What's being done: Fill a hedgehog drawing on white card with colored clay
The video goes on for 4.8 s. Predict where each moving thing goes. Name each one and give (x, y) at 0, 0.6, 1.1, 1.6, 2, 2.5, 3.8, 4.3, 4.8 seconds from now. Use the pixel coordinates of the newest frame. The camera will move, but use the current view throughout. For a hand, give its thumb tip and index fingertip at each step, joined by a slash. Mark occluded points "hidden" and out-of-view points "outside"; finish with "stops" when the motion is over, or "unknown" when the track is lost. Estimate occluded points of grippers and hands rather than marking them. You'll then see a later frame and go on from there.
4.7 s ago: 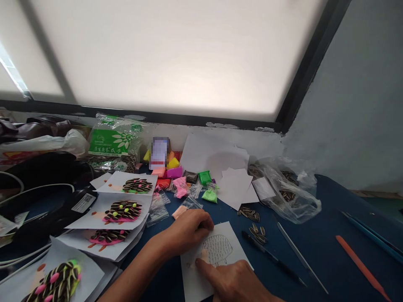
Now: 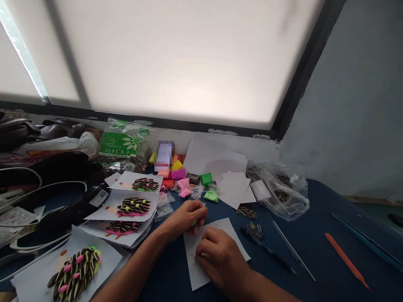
left hand: (213, 209)/(204, 216) (214, 216)/(207, 221) (214, 217)/(207, 222) (215, 218)/(207, 222) (215, 219)/(208, 224) (213, 220)/(208, 223) (212, 220)/(207, 224) (214, 219)/(207, 223) (217, 215)/(207, 224)
right hand: (200, 253)/(199, 260) (199, 251)/(196, 260) (207, 262)/(194, 260) (212, 267)/(195, 260) (205, 265)/(193, 261) (212, 265)/(194, 250) (213, 262)/(198, 256) (218, 260)/(203, 253) (215, 261)/(199, 254)

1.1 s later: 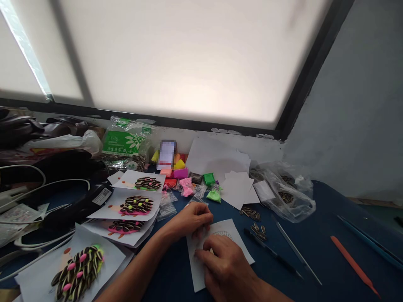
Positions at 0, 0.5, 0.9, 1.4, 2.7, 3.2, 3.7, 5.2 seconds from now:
right hand: (211, 264)/(197, 261) (215, 269)/(199, 261) (209, 266)/(197, 262) (216, 267)/(198, 251) (216, 263)/(201, 257) (222, 261)/(207, 255) (218, 262)/(203, 255) (212, 259)/(200, 259)

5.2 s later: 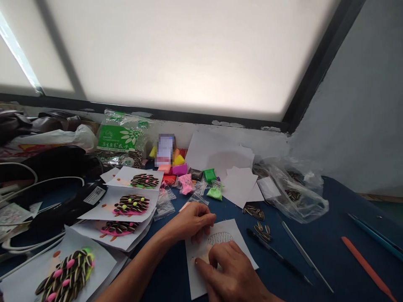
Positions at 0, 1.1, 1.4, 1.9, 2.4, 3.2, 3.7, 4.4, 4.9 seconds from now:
white card with hedgehog drawing: (217, 254) (217, 254) (217, 254) (217, 254) (217, 254) (217, 254) (216, 257) (218, 261) (219, 262)
left hand: (220, 217)/(211, 226) (221, 211)/(208, 226) (221, 212)/(208, 227) (220, 213)/(208, 227) (221, 214)/(209, 228) (222, 214)/(208, 228) (221, 208)/(207, 226) (218, 222)/(213, 232) (224, 224)/(217, 224)
right hand: (212, 264)/(200, 264) (224, 262)/(209, 260) (212, 270)/(206, 267) (210, 274)/(201, 262) (206, 285)/(199, 265) (204, 280)/(199, 261) (229, 231)/(216, 221) (240, 233)/(224, 231) (228, 231)/(223, 236)

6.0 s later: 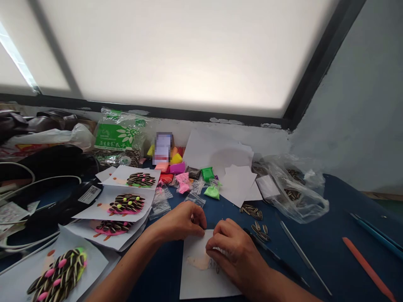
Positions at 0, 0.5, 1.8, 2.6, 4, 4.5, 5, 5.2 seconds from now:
right hand: (210, 245)/(209, 254) (206, 247)/(205, 259) (215, 263)/(205, 259) (214, 264)/(202, 260) (223, 269)/(205, 255) (221, 265)/(204, 250) (220, 266)/(205, 256) (219, 267)/(202, 254)

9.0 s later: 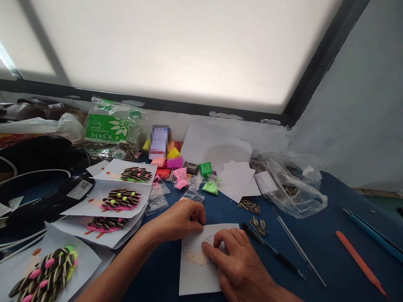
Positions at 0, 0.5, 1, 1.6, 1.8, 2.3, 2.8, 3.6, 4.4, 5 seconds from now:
left hand: (200, 229)/(202, 227) (200, 228)/(202, 227) (200, 229)/(202, 228) (198, 229)/(202, 227) (199, 228)/(202, 227) (199, 228)/(202, 227) (199, 228)/(201, 227) (199, 228)/(202, 228) (196, 224)/(204, 226) (182, 225)/(185, 226)
right hand: (221, 267)/(205, 252) (222, 271)/(200, 255) (220, 269)/(196, 257) (206, 267)/(190, 259) (206, 268)/(191, 260) (204, 266)/(191, 259) (202, 270)/(191, 262) (197, 281)/(190, 254) (221, 262)/(206, 263) (228, 231)/(213, 226)

